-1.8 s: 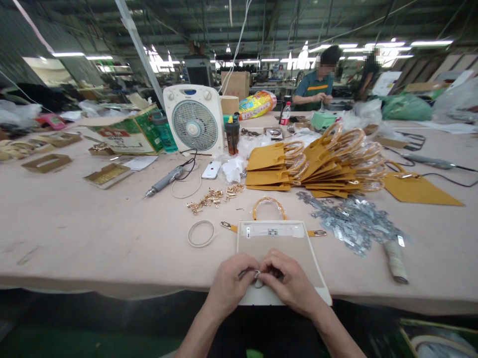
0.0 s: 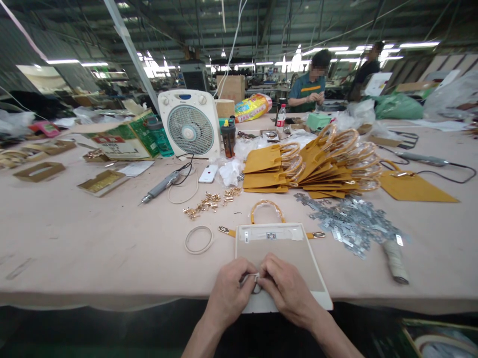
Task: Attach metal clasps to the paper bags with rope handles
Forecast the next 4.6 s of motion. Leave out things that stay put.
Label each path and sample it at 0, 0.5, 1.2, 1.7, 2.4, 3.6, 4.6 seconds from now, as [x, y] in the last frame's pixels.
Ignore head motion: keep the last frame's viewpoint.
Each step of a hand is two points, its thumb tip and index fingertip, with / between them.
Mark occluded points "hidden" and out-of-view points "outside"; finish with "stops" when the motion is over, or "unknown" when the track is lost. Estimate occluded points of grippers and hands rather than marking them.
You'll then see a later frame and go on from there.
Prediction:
left hand: [253, 276]/[257, 282] [252, 275]/[255, 280] [252, 276]/[256, 280] [252, 274]/[255, 279] [250, 274]/[254, 277] [249, 270]/[249, 272] [255, 277]/[257, 265]
right hand: [261, 278]/[265, 284] [260, 278]/[258, 281] [263, 277]/[261, 284] [264, 277]/[263, 285] [267, 277]/[263, 283] [273, 276]/[271, 282] [263, 266]/[260, 267]

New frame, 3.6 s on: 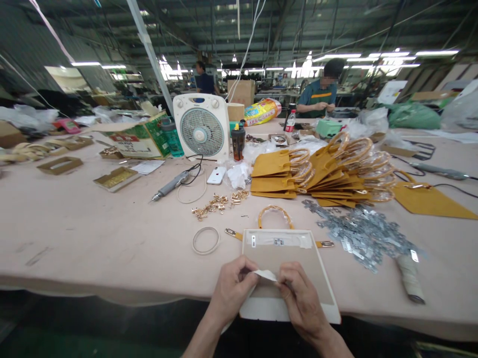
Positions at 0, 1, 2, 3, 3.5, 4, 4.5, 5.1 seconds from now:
strip of white tape: [266, 274] [268, 278] [261, 284] [261, 286] [262, 284] [264, 282] [259, 281] hidden
left hand: [258, 275]/[258, 276] [265, 282]/[266, 270] [259, 284]/[264, 293] [263, 283]/[262, 297] [257, 279]/[257, 290] [257, 280]/[258, 289] [262, 285]/[265, 282] [258, 286]/[255, 299]
right hand: [283, 282]/[281, 289] [272, 271]/[269, 272] [266, 282]/[260, 280] [266, 288]/[257, 275] [262, 284]/[262, 287] [262, 287]/[258, 277] [270, 282]/[265, 286] [266, 290]/[258, 281]

